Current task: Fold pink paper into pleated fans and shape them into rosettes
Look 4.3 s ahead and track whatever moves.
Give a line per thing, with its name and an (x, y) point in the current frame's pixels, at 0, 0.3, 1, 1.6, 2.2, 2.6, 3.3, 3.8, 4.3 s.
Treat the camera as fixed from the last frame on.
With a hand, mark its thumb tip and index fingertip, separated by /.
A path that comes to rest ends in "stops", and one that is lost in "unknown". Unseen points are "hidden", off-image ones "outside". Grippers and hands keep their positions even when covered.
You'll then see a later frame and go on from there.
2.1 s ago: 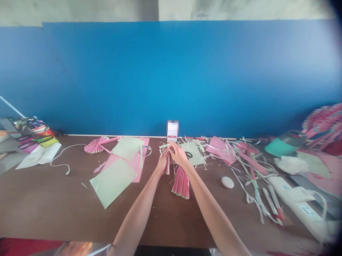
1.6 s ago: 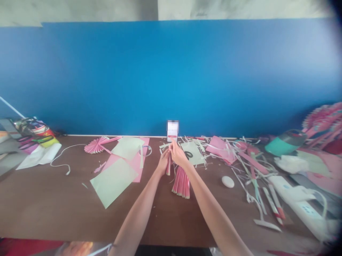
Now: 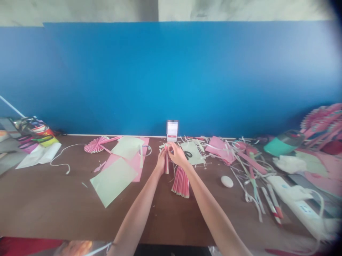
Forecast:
pink pleated paper with tape: (167, 161) (165, 160) (163, 157) (163, 157) (163, 156) (166, 156) (169, 155) (171, 156) (168, 154)
pink pleated paper: (181, 181) (181, 181) (181, 181) (181, 181) (182, 179) (194, 180) (175, 159) (176, 160) (172, 157)
white tape backing strip: (167, 162) (166, 160) (168, 186) hidden hidden hidden hidden hidden hidden
left hand: (167, 149)/(169, 148) (164, 149)/(166, 152) (163, 147)/(166, 151) (161, 147)/(166, 147) (163, 148)/(166, 148) (171, 152)/(169, 149) (175, 156)/(177, 153) (177, 158)/(179, 153) (173, 155)/(174, 150)
right hand: (170, 151)/(166, 145) (169, 158)/(163, 155) (174, 175)/(168, 172) (201, 140)/(199, 135) (188, 168)/(189, 165) (193, 164)/(191, 162) (184, 146)/(183, 145) (178, 146)/(180, 145) (174, 151)/(175, 145)

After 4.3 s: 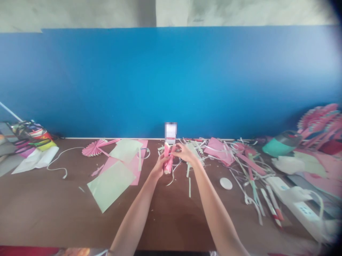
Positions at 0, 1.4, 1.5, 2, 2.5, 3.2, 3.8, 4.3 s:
pink pleated paper: (170, 159) (174, 157) (174, 156) (179, 154) (178, 155) (174, 153) (175, 153) (177, 154)
left hand: (171, 157)/(173, 152) (174, 159)/(175, 155) (173, 158)/(174, 155) (168, 153)/(167, 157) (171, 156)/(168, 155) (175, 158)/(172, 152) (175, 159)/(172, 153) (176, 159)/(174, 155)
right hand: (172, 153)/(173, 147) (178, 146)/(179, 141) (177, 148)/(178, 141) (178, 147)/(179, 136) (174, 145)/(175, 142) (174, 141)/(173, 146) (176, 143)/(173, 146) (182, 141)/(179, 146)

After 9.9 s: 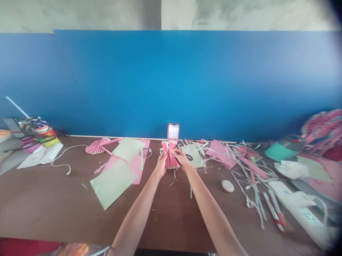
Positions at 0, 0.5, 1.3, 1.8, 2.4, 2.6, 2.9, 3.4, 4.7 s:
pink pleated paper: (172, 155) (170, 154) (178, 148) (176, 149) (170, 153) (169, 153) (169, 154) (169, 153) (171, 156)
right hand: (172, 152)/(172, 153) (171, 151)/(171, 152) (175, 144)/(174, 147) (175, 146)/(174, 147) (170, 149)/(169, 151) (169, 150)/(167, 151) (168, 151)/(167, 152) (169, 151)/(167, 152) (172, 152)/(172, 155)

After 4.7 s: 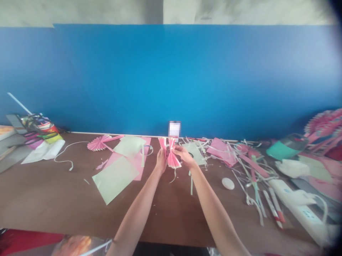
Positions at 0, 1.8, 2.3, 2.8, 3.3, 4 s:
pink pleated paper with tape: (163, 149) (162, 148) (165, 149) (165, 151) (163, 159) (163, 159)
pink pleated paper: (172, 153) (170, 149) (176, 146) (180, 141) (167, 149) (162, 151)
left hand: (164, 148)/(169, 148) (164, 148)/(168, 146) (171, 150)/(172, 150) (167, 154)/(162, 145) (167, 148)/(170, 148) (150, 141)/(154, 147)
right hand: (173, 150)/(173, 152) (171, 147)/(170, 149) (177, 143)/(175, 144) (180, 141)/(178, 143) (168, 149)/(167, 149) (164, 156)/(167, 161)

